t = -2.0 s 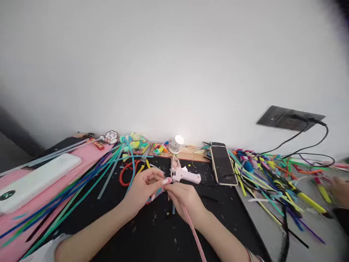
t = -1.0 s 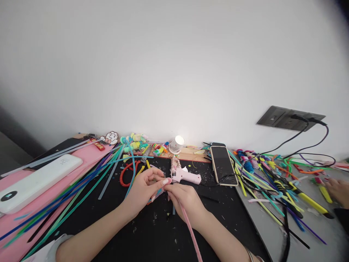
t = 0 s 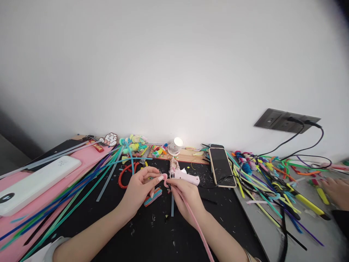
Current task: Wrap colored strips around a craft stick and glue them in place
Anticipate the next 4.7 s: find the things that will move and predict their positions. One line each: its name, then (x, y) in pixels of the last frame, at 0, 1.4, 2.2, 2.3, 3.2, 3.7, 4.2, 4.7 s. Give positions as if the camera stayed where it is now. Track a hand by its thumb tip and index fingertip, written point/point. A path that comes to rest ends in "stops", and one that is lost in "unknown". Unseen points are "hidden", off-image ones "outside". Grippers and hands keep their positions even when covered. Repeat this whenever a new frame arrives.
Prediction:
pink pipe cleaner with coiled end: (190, 211) (196, 171) (189, 169) (191, 167) (177, 160) (175, 158) (158, 155) (153, 150)
left hand: (164, 174)/(159, 174) (166, 183)/(163, 177) (168, 187)/(167, 183) (167, 186)/(166, 181) (167, 183)/(166, 182) (170, 189)/(166, 191) (168, 183)/(164, 183) (159, 170)/(157, 169)
right hand: (173, 187)/(165, 184) (176, 181)/(174, 179) (175, 181)/(173, 181) (177, 180)/(174, 179) (176, 179)/(180, 189) (175, 179)/(183, 191) (183, 177)/(179, 178) (186, 182)/(183, 170)

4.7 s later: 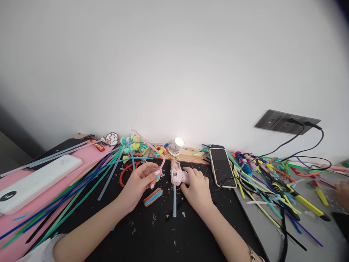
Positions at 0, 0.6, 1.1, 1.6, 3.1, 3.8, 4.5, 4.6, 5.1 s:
left hand: (161, 170)/(158, 169) (157, 166)/(155, 165) (158, 167)/(157, 166) (157, 165)/(155, 164) (158, 167)/(156, 167) (158, 166)/(156, 166) (156, 165)/(155, 165) (156, 165)/(153, 164) (159, 167)/(157, 168)
right hand: (187, 182)/(183, 170) (178, 181)/(173, 176) (178, 181)/(172, 176) unknown

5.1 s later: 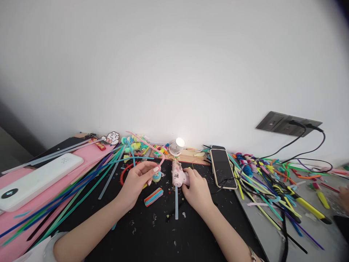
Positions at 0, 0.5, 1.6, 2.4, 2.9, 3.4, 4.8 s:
pink pipe cleaner with coiled end: (154, 148) (182, 160) (202, 187) (201, 196) stops
left hand: (160, 167)/(158, 167) (170, 188)/(169, 192) (165, 176)/(165, 176) (167, 176)/(162, 170) (168, 176)/(164, 173) stops
right hand: (187, 183)/(183, 172) (180, 181)/(180, 184) (175, 186)/(178, 197) (171, 188)/(170, 199) (171, 188)/(169, 198) stops

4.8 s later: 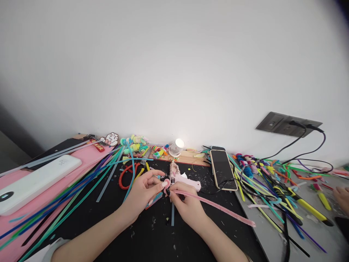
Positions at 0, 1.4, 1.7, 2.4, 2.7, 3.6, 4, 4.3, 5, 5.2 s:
pink pipe cleaner with coiled end: (201, 199) (202, 195) (202, 192) (202, 184) (202, 184) (179, 167) (175, 167) (173, 167) (155, 164) (140, 168)
left hand: (169, 180)/(164, 177) (166, 180)/(167, 181) (165, 180)/(167, 181) (164, 179)/(168, 182) (159, 174)/(165, 173) (168, 196)/(168, 194) (167, 197)/(169, 193) (169, 199)/(170, 201) (166, 184)/(161, 182) (165, 185)/(158, 185)
right hand: (170, 190)/(168, 198) (173, 186)/(170, 195) (172, 186)/(168, 193) (174, 183)/(173, 191) (175, 183)/(173, 192) (178, 182)/(182, 194) (176, 183)/(177, 195) (174, 185)/(177, 198) (184, 189)/(182, 175) (184, 187)/(182, 176)

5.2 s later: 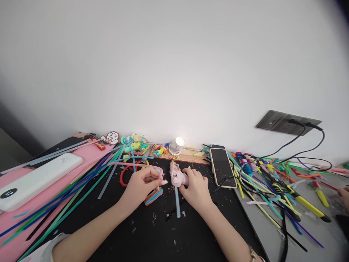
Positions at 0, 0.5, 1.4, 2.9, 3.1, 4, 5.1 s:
pink pipe cleaner with coiled end: (141, 165) (139, 161) (139, 159) (132, 159) (132, 159) (130, 158) (144, 182)
pale pink hot glue gun: (178, 176) (182, 170) (183, 171) (183, 171) (182, 171) (183, 172) (176, 173)
left hand: (165, 181)/(159, 181) (162, 175)/(157, 176) (161, 169)/(159, 168) (159, 166)/(156, 166) (158, 166)/(155, 165) (156, 163)/(153, 163) (170, 193)/(174, 194)
right hand: (184, 184)/(182, 174) (185, 176)/(181, 174) (179, 176)/(181, 184) (179, 177)/(182, 186) (178, 177)/(179, 184) (181, 179)/(179, 178) (173, 188)/(171, 188)

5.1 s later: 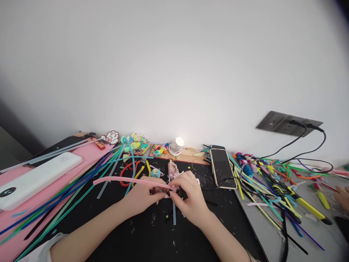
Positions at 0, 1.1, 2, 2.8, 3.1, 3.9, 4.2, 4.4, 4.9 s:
pink pipe cleaner with coiled end: (143, 182) (190, 171) (200, 181) (198, 198) (196, 199) (191, 206) (188, 209) (187, 210) (184, 213)
left hand: (170, 193)/(173, 195) (171, 192)/(169, 191) (165, 177)/(162, 175) (164, 174)/(160, 172) (164, 173)/(161, 173) (166, 175)/(162, 175) (165, 177)/(162, 177) (167, 177)/(163, 178) (169, 178)/(165, 179)
right hand: (172, 189)/(170, 188) (180, 181)/(182, 183) (182, 177)/(185, 186) (175, 186)/(174, 196) (172, 190)/(168, 198) (169, 194)/(161, 200) (169, 195)/(160, 199) stops

